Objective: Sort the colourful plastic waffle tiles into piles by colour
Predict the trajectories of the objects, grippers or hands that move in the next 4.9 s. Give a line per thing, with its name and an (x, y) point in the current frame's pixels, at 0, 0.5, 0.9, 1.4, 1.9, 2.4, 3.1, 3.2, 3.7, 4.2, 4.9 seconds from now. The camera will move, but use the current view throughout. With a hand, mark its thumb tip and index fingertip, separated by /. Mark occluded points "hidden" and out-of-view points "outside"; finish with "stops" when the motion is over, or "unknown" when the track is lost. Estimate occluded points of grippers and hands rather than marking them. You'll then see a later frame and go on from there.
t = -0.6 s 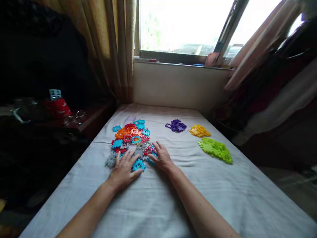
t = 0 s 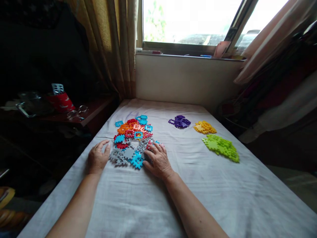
grey solid waffle tile: hidden (166, 143) (175, 148) (177, 149) hidden hidden hidden hidden hidden hidden hidden
grey window waffle tile: (115, 156) (114, 154) (115, 147) (142, 152) (177, 146) (176, 147) (177, 148) (177, 148) (177, 148) (177, 148) hidden
grey solid waffle tile: (128, 153) (128, 153) (128, 153) (128, 153) (128, 153) (130, 153) (144, 156) (144, 156) (187, 145) (184, 147) (184, 149)
grey open waffle tile: hidden hidden hidden hidden hidden hidden hidden hidden (123, 157) (124, 157) (135, 148)
left hand: (108, 144)/(109, 142) (119, 155)/(115, 146) (119, 151)/(115, 141) (141, 161)/(140, 146) (121, 152)/(121, 149) (130, 158)/(127, 150) (141, 162)/(140, 151) (142, 163)/(141, 151) (123, 163)/(121, 152) (121, 167)/(121, 156) (136, 165)/(134, 153)
right hand: (144, 162)/(143, 152) (170, 143)/(166, 144) (179, 143)/(178, 140) (144, 156)/(144, 151) (182, 144)/(184, 142) (183, 147)/(182, 145) (149, 155)/(147, 152) (148, 155)/(147, 153) (193, 144)/(191, 144) (190, 147)/(188, 147) (160, 150)/(159, 149)

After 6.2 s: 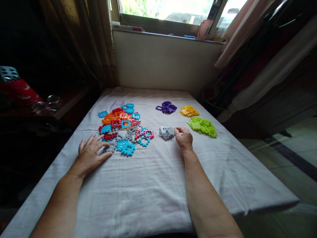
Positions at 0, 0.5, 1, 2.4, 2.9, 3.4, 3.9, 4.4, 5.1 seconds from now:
grey open waffle tile: (110, 148) (122, 143) (156, 130) (169, 126) hidden hidden hidden hidden hidden
grey solid waffle tile: hidden hidden hidden hidden (146, 150) (144, 146) (162, 125) (166, 124) hidden
red window waffle tile: (148, 134) (148, 134) (148, 134) (146, 133) (155, 142) stops
left hand: (111, 152)/(109, 148) (123, 152)/(119, 147) (132, 152)/(132, 139) (126, 152)/(128, 146) stops
right hand: (175, 129)/(174, 130) (155, 134)/(153, 133) (158, 130)/(157, 128) (144, 138)/(143, 135) (156, 139)/(155, 141) (142, 146)/(141, 146) (164, 122)/(165, 117) (137, 134)/(138, 129) (142, 124)/(144, 128)

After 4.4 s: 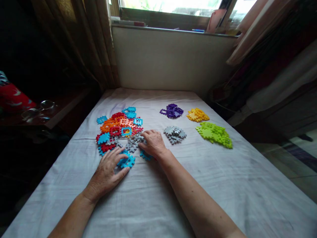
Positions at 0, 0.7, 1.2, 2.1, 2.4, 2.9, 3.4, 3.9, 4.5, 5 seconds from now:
grey solid waffle tile: (139, 139) (142, 135) (160, 126) (169, 131) hidden hidden hidden hidden hidden hidden
grey waffle tile: hidden (136, 147) (136, 147) (136, 146) (167, 129) (170, 130) hidden hidden hidden hidden
grey window waffle tile: hidden hidden hidden hidden (132, 146) (132, 146) (132, 146) (141, 141) (177, 135) hidden
grey waffle tile: hidden hidden hidden hidden (121, 145) (121, 145) (121, 145) (119, 148) (137, 143) (165, 136)
yellow window waffle tile: (127, 132) (133, 132) stops
left hand: (127, 167)/(127, 158) (126, 168)/(127, 158) (126, 168)/(127, 158) (127, 169)/(128, 158) (119, 159)/(120, 149) (117, 155)/(119, 148) (115, 156)/(120, 151) (114, 156)/(116, 153) (134, 150)/(135, 147) (164, 139)/(166, 136)
right hand: (139, 143)/(140, 136) (145, 132)/(147, 136) (164, 123)/(163, 126) (139, 150)/(137, 144) (167, 133)/(166, 132) (177, 137)/(179, 134) (143, 148)/(142, 143) (143, 146)/(143, 139) (184, 136)/(185, 133) (186, 136)/(184, 133)

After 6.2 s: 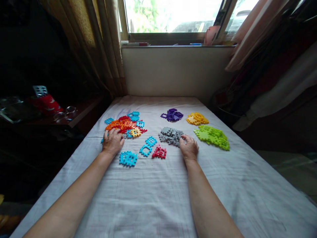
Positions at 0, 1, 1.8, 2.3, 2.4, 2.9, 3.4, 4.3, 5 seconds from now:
grey waffle tile: hidden hidden (119, 139) (127, 138) (140, 138) (169, 135) (170, 136) hidden hidden
left hand: (123, 139)/(123, 139) (136, 142)/(137, 139) (121, 141)/(120, 139) (129, 136)/(129, 137) (138, 136)/(137, 137) (140, 134)/(141, 134) (115, 134)/(116, 132) (122, 134)/(122, 134) (158, 128)/(158, 129)
right hand: (182, 139)/(180, 136) (178, 134)/(177, 135) (177, 137)/(174, 136) (167, 139)/(165, 136) (160, 141)/(161, 136) (171, 135)/(171, 136) (179, 136)/(178, 135) (180, 137)/(177, 135) (181, 137)/(180, 134)

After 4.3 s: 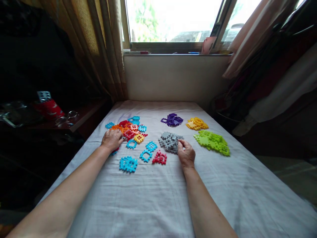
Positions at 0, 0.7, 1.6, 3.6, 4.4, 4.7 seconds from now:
bunch of blue waffle tiles: (134, 120) (134, 120) (134, 120) (137, 120) (136, 130) (136, 130)
left hand: (122, 138)/(122, 138) (158, 133)/(158, 134) (137, 150)/(140, 144) (140, 124)/(138, 122) (120, 132)/(119, 130) (118, 135)/(119, 132)
right hand: (180, 142)/(177, 140) (182, 142)/(180, 138) (162, 141)/(161, 137) (151, 136)/(147, 135) stops

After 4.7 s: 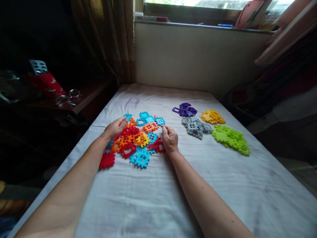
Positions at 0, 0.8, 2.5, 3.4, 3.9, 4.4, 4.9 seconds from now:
red window waffle tile: (158, 146) (161, 151) (183, 145) stops
red frame waffle tile: (127, 151) (127, 151) (127, 151) (130, 152) (174, 142) (175, 145) (179, 147)
red solid waffle tile: (107, 160) (107, 160) (107, 160) (107, 160) (107, 160) (107, 160) (114, 163)
right hand: (164, 127)/(160, 127) (157, 155)/(157, 147) (179, 145)/(182, 139) (132, 149)/(136, 146) (177, 143)/(175, 138) (173, 143)/(171, 140) (116, 171)/(116, 157)

